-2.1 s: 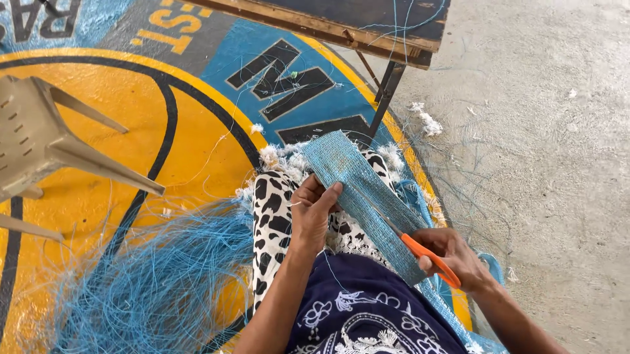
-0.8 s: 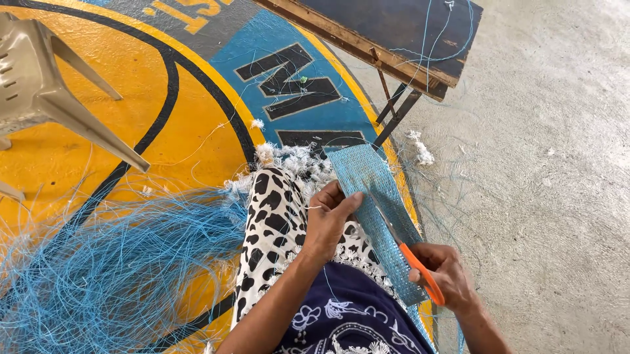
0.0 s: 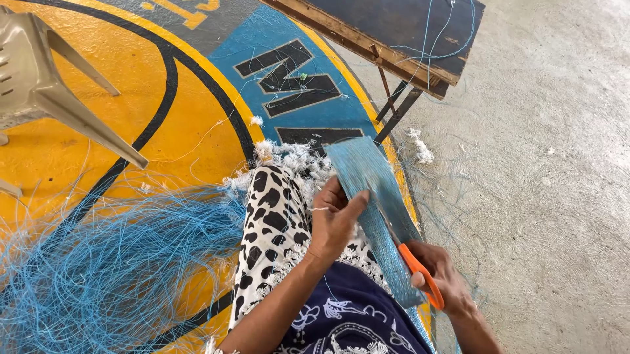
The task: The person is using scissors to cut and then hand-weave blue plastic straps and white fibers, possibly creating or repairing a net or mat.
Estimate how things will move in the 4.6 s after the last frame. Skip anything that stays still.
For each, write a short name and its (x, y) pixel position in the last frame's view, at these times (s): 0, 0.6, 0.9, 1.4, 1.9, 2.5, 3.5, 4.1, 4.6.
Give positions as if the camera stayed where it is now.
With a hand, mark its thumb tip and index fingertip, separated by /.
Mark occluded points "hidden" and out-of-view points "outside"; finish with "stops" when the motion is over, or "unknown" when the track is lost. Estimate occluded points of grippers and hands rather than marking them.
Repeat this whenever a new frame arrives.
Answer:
blue woven plastic strap: (380, 214) (378, 214) (379, 213) (383, 213) (384, 221) (384, 224) (381, 231) (389, 234) (386, 236)
left hand: (367, 194)/(365, 186) (368, 199)/(368, 189) (371, 200)/(369, 192) (371, 201)/(369, 197) (368, 201)/(370, 194) (370, 207)/(370, 198) (359, 200)/(361, 197) (387, 238)/(399, 245) (385, 230)/(399, 235)
right hand: (418, 279)/(415, 274) (412, 272)/(410, 268) (416, 274)/(418, 269) (416, 275)/(418, 268) (411, 275)/(415, 272) (406, 275)/(417, 274) (408, 275)/(414, 271) (425, 273)/(401, 266) (426, 279)/(396, 272)

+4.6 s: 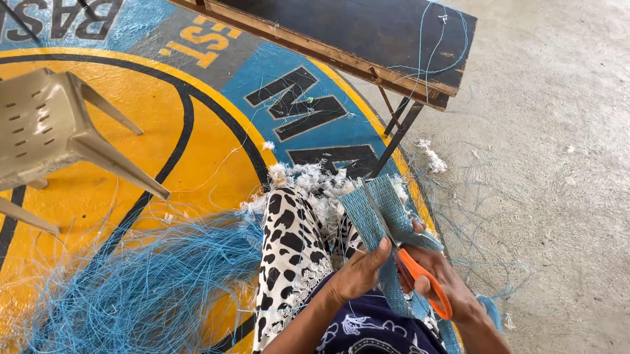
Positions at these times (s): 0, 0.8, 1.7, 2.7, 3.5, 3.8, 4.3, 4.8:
orange-handled scissors: (408, 261) (395, 253) (402, 235) (384, 175) (344, 39) (357, 41) (380, 45) (380, 45)
blue woven plastic strap: (390, 246) (381, 246) (368, 255) (345, 276) (333, 254) (343, 247) (350, 232) (416, 220)
left hand: (386, 240)/(404, 243) (382, 238)/(406, 245) (361, 221)/(383, 229) (295, 232)/(299, 238) (284, 243)/(294, 246) (285, 228)/(296, 236) (300, 253)/(276, 244) (351, 239)/(360, 220)
right hand: (427, 286)/(403, 281) (414, 268)/(401, 277) (430, 234)/(394, 231) (382, 189)/(393, 185) (357, 63)/(366, 61) (349, 211)/(352, 201) (363, 243)/(364, 238) (426, 224)/(426, 211)

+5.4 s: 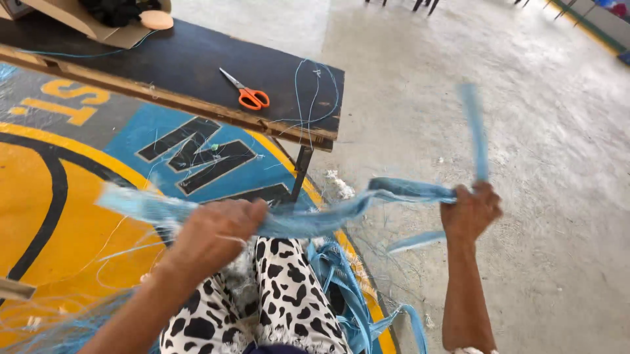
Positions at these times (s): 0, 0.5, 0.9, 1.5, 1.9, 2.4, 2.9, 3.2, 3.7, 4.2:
blue woven plastic strap: (345, 208) (393, 132) (266, 89) (280, 111) (281, 113) (270, 110) (272, 105) stops
bunch of thin blue strands: hidden hidden hidden hidden hidden (409, 193) (365, 226) (333, 249) (244, 281) (243, 288)
left hand: (255, 216)/(249, 214) (247, 205)/(251, 205) (254, 136)/(243, 128) (268, 164)/(258, 152) (278, 169)/(260, 146) (268, 161)/(261, 156) (281, 161)/(260, 136) (315, 239)/(315, 224) (232, 274)/(235, 275) (227, 285)/(228, 286)
right hand: (446, 191)/(460, 187) (509, 91)/(532, 78) (354, 105)/(362, 89) (338, 158)/(317, 146) (333, 169)/(330, 170) (436, 201)/(428, 199) unknown

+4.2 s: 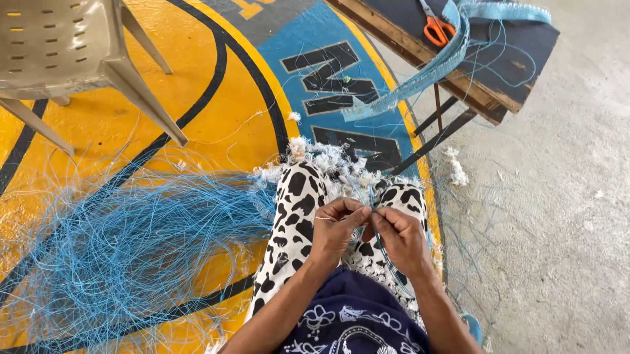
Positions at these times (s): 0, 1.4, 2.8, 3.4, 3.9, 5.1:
bunch of thin blue strands: (375, 218) (374, 213) (386, 226) (388, 229) (390, 230) (375, 233)
left hand: (365, 209)/(365, 210) (370, 200)/(369, 200) (386, 225)/(383, 231) (390, 232)/(385, 237) (393, 234)/(388, 239) (373, 230)/(382, 236)
right hand: (373, 218)/(365, 224) (376, 220)/(372, 231) (389, 206)/(387, 204) (386, 211)/(388, 210) (389, 206)/(390, 209) (375, 198)/(366, 186)

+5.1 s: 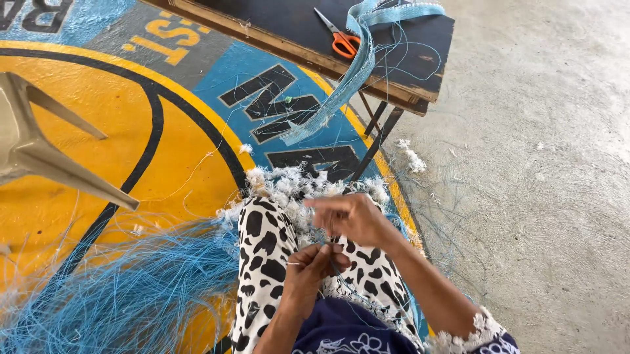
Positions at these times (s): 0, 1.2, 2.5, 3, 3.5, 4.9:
bunch of thin blue strands: (330, 250) (307, 204) (115, 248) hidden hidden (301, 230)
left hand: (327, 247)/(338, 250) (294, 195)/(302, 186) (84, 254)/(103, 251) unknown
right hand: (320, 215)/(309, 206) (319, 192)/(318, 188) (331, 148)/(331, 149) (347, 133)/(345, 129) (347, 166)/(336, 143) (313, 246)/(311, 252)

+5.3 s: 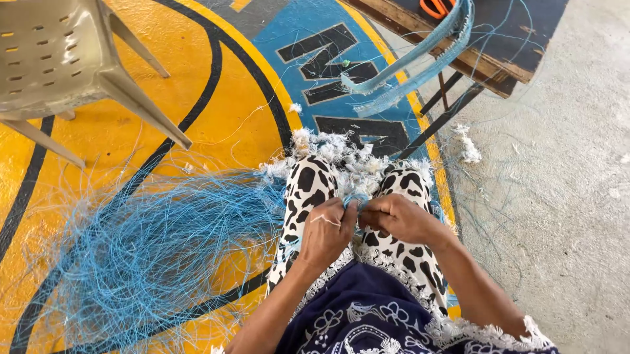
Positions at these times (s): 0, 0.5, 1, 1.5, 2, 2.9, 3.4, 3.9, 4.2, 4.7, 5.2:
bunch of thin blue strands: (354, 202) (352, 197) (353, 200) (372, 200) (341, 216) (192, 199) hidden hidden hidden hidden hidden
left hand: (355, 205)/(346, 224) (358, 208)/(360, 213) (357, 208)/(351, 215) (366, 220)/(368, 223) (328, 218)/(333, 226) (109, 234)/(108, 217) (261, 205)/(264, 195) (390, 173)/(400, 152) (401, 187)/(428, 172) (372, 146)/(378, 141) (366, 156)/(368, 151)
right hand: (363, 219)/(359, 226) (369, 189)/(369, 191) (360, 203)/(358, 203) (380, 190)/(378, 194) (356, 215)/(346, 211) (276, 182)/(268, 161) (438, 138)/(434, 116) (410, 175)/(407, 156) (403, 184)/(407, 168) (402, 155)/(420, 133) (434, 143)/(426, 148)

